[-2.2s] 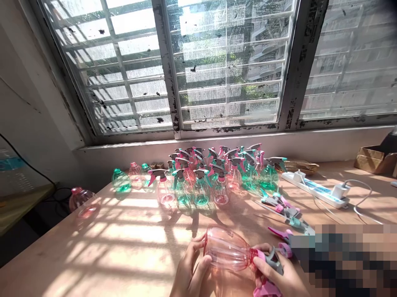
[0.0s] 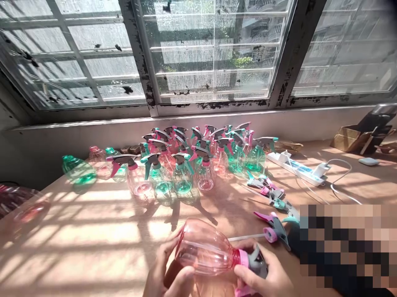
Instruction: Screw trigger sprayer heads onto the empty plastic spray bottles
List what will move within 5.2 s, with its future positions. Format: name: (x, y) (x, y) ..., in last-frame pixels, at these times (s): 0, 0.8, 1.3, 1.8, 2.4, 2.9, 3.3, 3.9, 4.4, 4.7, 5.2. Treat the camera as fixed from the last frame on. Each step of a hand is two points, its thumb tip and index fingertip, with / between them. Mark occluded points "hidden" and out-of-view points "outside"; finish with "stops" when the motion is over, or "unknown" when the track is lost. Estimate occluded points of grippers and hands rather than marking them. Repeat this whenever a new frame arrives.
right hand: (236, 265)/(235, 256) (237, 262)/(237, 249) (235, 267)/(237, 254) (238, 267)/(237, 255) (243, 257)/(241, 248) (243, 255)/(241, 247) (239, 259)/(238, 249) (241, 257)/(240, 251) (238, 264)/(235, 253) (236, 268)/(234, 253) (235, 271)/(232, 254)

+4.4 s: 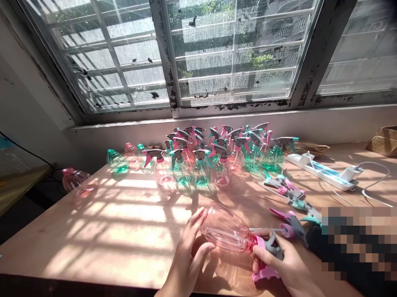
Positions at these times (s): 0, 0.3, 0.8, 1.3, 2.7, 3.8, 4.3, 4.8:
pink translucent bottle: (226, 229) (225, 227) (224, 231) (222, 232) (230, 230) (231, 231) (229, 235) (232, 237)
left hand: (209, 239)/(207, 214) (212, 244)/(207, 217) (208, 240)/(205, 218) (207, 237)/(201, 219) (207, 244)/(209, 223) (217, 253)/(211, 224) (216, 258)/(209, 224) (220, 264)/(212, 226)
right hand: (253, 245)/(250, 239) (251, 247)/(249, 238) (250, 250)/(247, 239) (247, 252)/(248, 241) (260, 238)/(255, 245) (263, 235)/(257, 240) (258, 241)/(254, 244) (259, 234)/(259, 252)

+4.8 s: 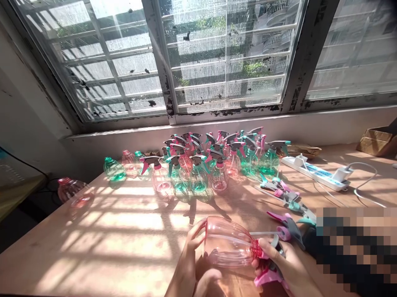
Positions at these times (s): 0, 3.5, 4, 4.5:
pink translucent bottle: (229, 243) (237, 177) stops
pink and grey trigger sprayer: (273, 256) (244, 159) stops
pink translucent bottle: (74, 193) hidden hidden (190, 230)
pink and grey trigger sprayer: (290, 229) (290, 229) (280, 236) (266, 236)
right hand: (255, 239)/(257, 257) (265, 190)/(266, 170) (277, 258)/(262, 248) (267, 246)/(258, 233)

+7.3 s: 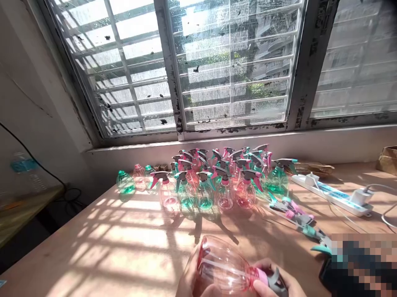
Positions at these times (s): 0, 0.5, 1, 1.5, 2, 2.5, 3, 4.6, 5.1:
pink translucent bottle: (223, 264) (224, 262) (228, 262) (228, 262) (232, 260) (234, 265) (234, 269) (228, 288) (206, 268)
pink and grey trigger sprayer: hidden hidden (276, 281) (277, 284) (279, 282) (281, 289) (280, 292) (276, 292) (255, 250)
left hand: (210, 289)/(206, 241) (210, 284)/(205, 243) (208, 276)/(208, 255) (207, 279)/(207, 254) (210, 278)/(209, 254) (211, 286)/(209, 260) (212, 289)/(210, 259) outside/(214, 272) outside/(192, 250)

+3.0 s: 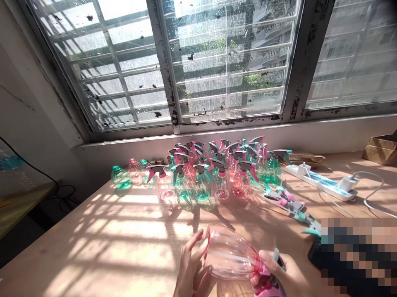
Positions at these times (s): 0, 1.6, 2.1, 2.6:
pink translucent bottle: (231, 254) (225, 272) (204, 255) (214, 258)
pink and grey trigger sprayer: (273, 271) (271, 273) (253, 236) (264, 251)
bunch of teal and pink trigger sprayers: (290, 205) (290, 205) (290, 205) (291, 213)
left hand: (210, 273)/(207, 247) outside/(211, 258) (215, 281)/(190, 239) (218, 291)/(196, 238)
right hand: (257, 253)/(258, 275) (256, 270)/(251, 250) (278, 222)/(265, 211) (265, 200)/(266, 189)

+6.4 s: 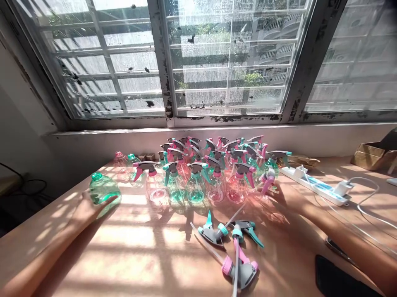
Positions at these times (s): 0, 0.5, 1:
pink and grey trigger sprayer: (270, 174) (263, 169) (263, 169)
right hand: (263, 192)/(260, 189) (273, 208)/(269, 196) (246, 244)/(240, 234)

